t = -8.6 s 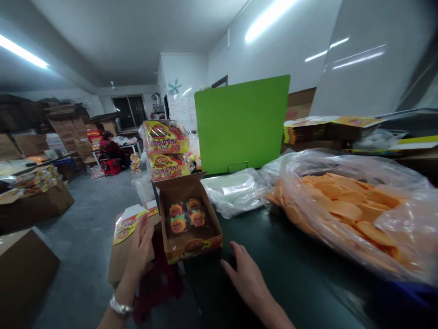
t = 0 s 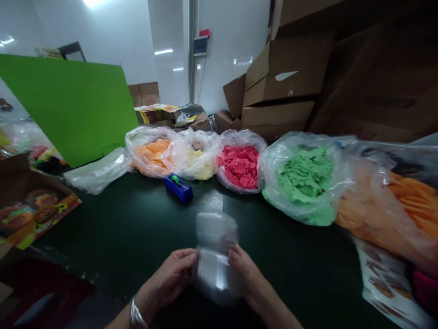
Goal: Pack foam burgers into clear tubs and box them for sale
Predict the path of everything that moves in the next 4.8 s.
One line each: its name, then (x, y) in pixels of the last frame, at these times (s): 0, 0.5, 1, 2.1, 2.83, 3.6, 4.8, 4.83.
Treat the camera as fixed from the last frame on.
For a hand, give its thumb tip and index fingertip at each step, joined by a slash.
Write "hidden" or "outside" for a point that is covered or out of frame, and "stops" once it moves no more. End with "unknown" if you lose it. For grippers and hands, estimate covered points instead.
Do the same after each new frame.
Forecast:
stack of clear plastic tubs: (216, 256) (192, 261) (183, 249) (201, 251) (206, 258) stops
blue tape dispenser: (179, 188) (179, 188) (179, 188) (179, 188) (179, 188) (204, 179) (195, 181) (195, 181)
clear hinged plastic tub: hidden hidden hidden (140, 220) (150, 216) (151, 214) (145, 240) (145, 239)
left hand: (200, 255)/(205, 260) (181, 260)/(193, 251) (177, 243)/(180, 226) (130, 213)/(126, 221) (142, 215)/(142, 217) (142, 211)/(144, 216) (140, 242)/(146, 248) (140, 242)/(146, 248)
right hand: (230, 251)/(217, 239) (187, 266)/(210, 224) (185, 241)/(198, 224) (213, 240)/(200, 238) (205, 226)/(211, 209) (212, 180)/(211, 174) (144, 238)/(149, 227) (144, 238)/(149, 227)

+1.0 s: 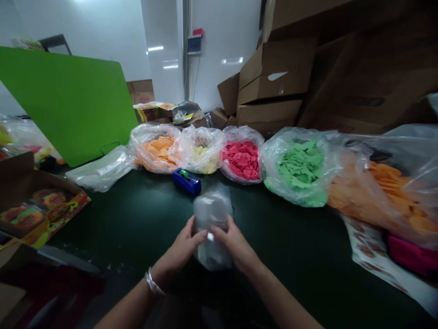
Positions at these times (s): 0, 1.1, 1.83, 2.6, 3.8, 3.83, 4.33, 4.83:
stack of clear plastic tubs: (213, 230) (224, 235) (233, 241) stops
blue tape dispenser: (187, 181) (187, 181) (187, 181) (210, 173) stops
clear hinged plastic tub: hidden (158, 212) (167, 208) (168, 207) (171, 228) (171, 227) (171, 219) (172, 215)
left hand: (203, 228)/(200, 215) (148, 206)/(145, 214) (161, 208)/(159, 210) (160, 203)/(160, 209) (170, 228)/(174, 234) (170, 229)/(174, 235) (169, 230)/(172, 239) (169, 223)/(171, 226)
right hand: (212, 224)/(216, 211) (231, 225)/(217, 225) (222, 213)/(223, 199) (218, 174)/(217, 168) (170, 226)/(170, 217) stops

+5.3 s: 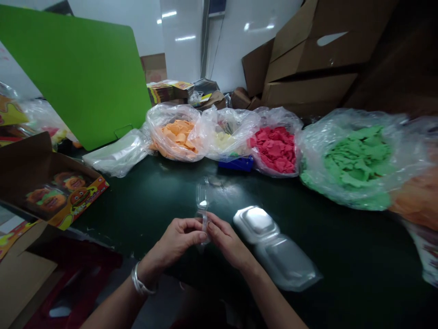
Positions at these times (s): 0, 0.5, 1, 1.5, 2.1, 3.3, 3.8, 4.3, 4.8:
stack of clear plastic tubs: (272, 245) (272, 245) (272, 245) (272, 245) (272, 245) (272, 245) (272, 245) (261, 234) (296, 236)
clear hinged plastic tub: (202, 215) (205, 211) (207, 209) (208, 206) (206, 203) (147, 183) (145, 180) stops
clear hinged plastic tub: hidden hidden hidden hidden hidden (197, 191) (185, 202) (162, 184) (162, 184)
left hand: (210, 234)/(210, 238) (203, 223)/(209, 228) (207, 230)/(209, 236) (206, 225)/(208, 231) (199, 221)/(201, 227) (151, 197)/(155, 189) (189, 225)/(196, 210) (185, 208)/(192, 200) (267, 218)/(261, 217)
right hand: (205, 221)/(196, 212) (205, 216)/(200, 209) (207, 218)/(201, 211) (206, 216)/(202, 207) (202, 219)/(199, 205) (189, 205)/(191, 201) (201, 237)/(193, 216) (251, 230)/(256, 204) (288, 217)/(297, 193)

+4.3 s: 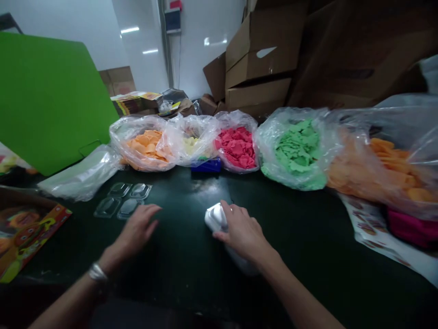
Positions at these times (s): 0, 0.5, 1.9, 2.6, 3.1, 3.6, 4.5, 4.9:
stack of clear plastic tubs: (229, 233) (254, 229) (240, 227) (240, 227) (240, 227) (240, 227) (245, 234) (245, 229)
clear hinged plastic tub: hidden hidden (160, 202) (176, 195) (179, 197) (158, 201) (150, 199) (150, 199)
clear hinged plastic tub: hidden hidden (191, 198) (186, 197) (186, 197) (186, 197) (170, 199) (170, 199)
clear hinged plastic tub: hidden hidden hidden hidden hidden (212, 177) (191, 201) (191, 201)
left hand: (155, 223)/(162, 212) (227, 218)/(225, 217) (153, 197)/(148, 193) (166, 207)/(166, 201) (171, 205)/(174, 208) (150, 199)/(148, 198) (170, 214)/(181, 205) (234, 233)/(236, 235)
right hand: (219, 232)/(222, 205) (245, 212)/(252, 188) (174, 190)/(184, 182) (170, 191)/(173, 188) (173, 214)/(174, 191) (209, 181)/(217, 169) (218, 216)/(222, 206) (251, 240)/(258, 216)

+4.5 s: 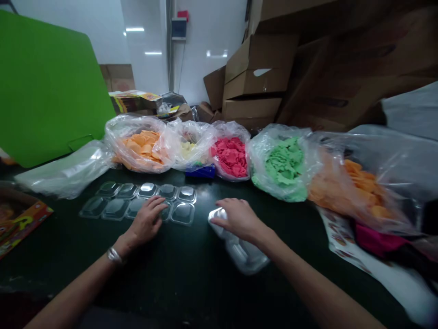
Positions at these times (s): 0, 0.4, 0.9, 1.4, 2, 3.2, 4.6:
clear hinged plastic tub: hidden hidden hidden hidden (332, 224) (329, 244) (329, 244)
clear hinged plastic tub: hidden hidden hidden hidden hidden (263, 209) (270, 218)
clear hinged plastic tub: hidden hidden (256, 219) (274, 229) (264, 209) (240, 202) (249, 220)
left hand: (163, 216)/(175, 207) (226, 238)/(228, 240) (253, 229)/(247, 222) (293, 241)/(276, 219) (267, 211)/(258, 202) (258, 212)/(258, 204) (250, 225)/(246, 218)
right hand: (211, 220)/(215, 211) (241, 246)/(248, 222) (254, 241)/(264, 219) (283, 248)/(275, 229) (317, 223)/(325, 219) (267, 205)/(270, 196) (270, 231)/(258, 218)

